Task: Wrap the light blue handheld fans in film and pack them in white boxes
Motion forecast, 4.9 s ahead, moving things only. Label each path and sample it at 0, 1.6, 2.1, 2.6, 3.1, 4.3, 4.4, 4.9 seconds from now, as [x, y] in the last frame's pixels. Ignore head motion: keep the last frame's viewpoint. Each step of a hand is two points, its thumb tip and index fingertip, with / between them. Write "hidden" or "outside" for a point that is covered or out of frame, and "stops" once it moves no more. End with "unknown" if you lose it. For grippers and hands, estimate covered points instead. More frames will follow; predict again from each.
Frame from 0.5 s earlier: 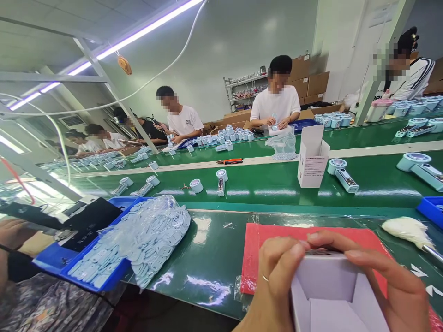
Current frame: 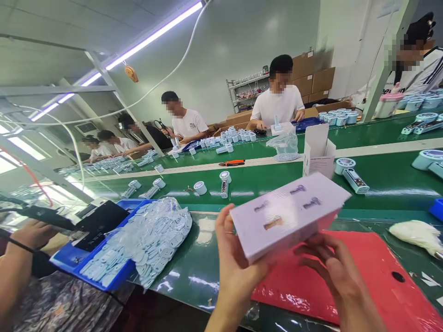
white cardboard fan box: [291, 215] [285, 164] stops
light blue handheld fan: [225, 184] [237, 181] [320, 267] [310, 265] [306, 265] [296, 264] [293, 257] [292, 259]
light blue fan handle cover: hidden outside outside [354, 268] [323, 268] [306, 263] [302, 263] [303, 265]
left hand: [273, 251]/[228, 207] [245, 185]/[242, 183] [303, 259]/[340, 252] [305, 269]/[303, 244] [310, 276]/[303, 249] [310, 273]/[303, 246] [305, 269]/[303, 252] [298, 268]/[301, 251]
right hand: [328, 256]/[315, 247] outside outside [347, 267]/[352, 272] [317, 264]/[325, 277] [310, 267]/[308, 270] [304, 272]/[300, 270] [308, 266]/[309, 274]

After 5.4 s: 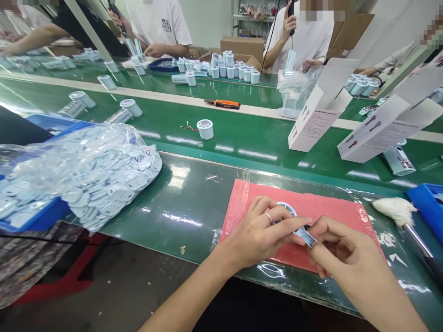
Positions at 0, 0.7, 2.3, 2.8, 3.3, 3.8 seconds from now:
light blue handheld fan: [296, 226] [303, 230] [299, 242] [296, 245] [293, 247] [300, 251]
light blue fan handle cover: [306, 236] [312, 236] [301, 242] [300, 245] [299, 248] [307, 251]
left hand: [302, 240]/[309, 222] [296, 229]/[308, 230] unknown
right hand: [306, 244]/[310, 252] [320, 244]/[310, 231] [297, 260]/[297, 229] [301, 246]/[297, 238] [298, 265]/[300, 246] [306, 265]/[304, 253]

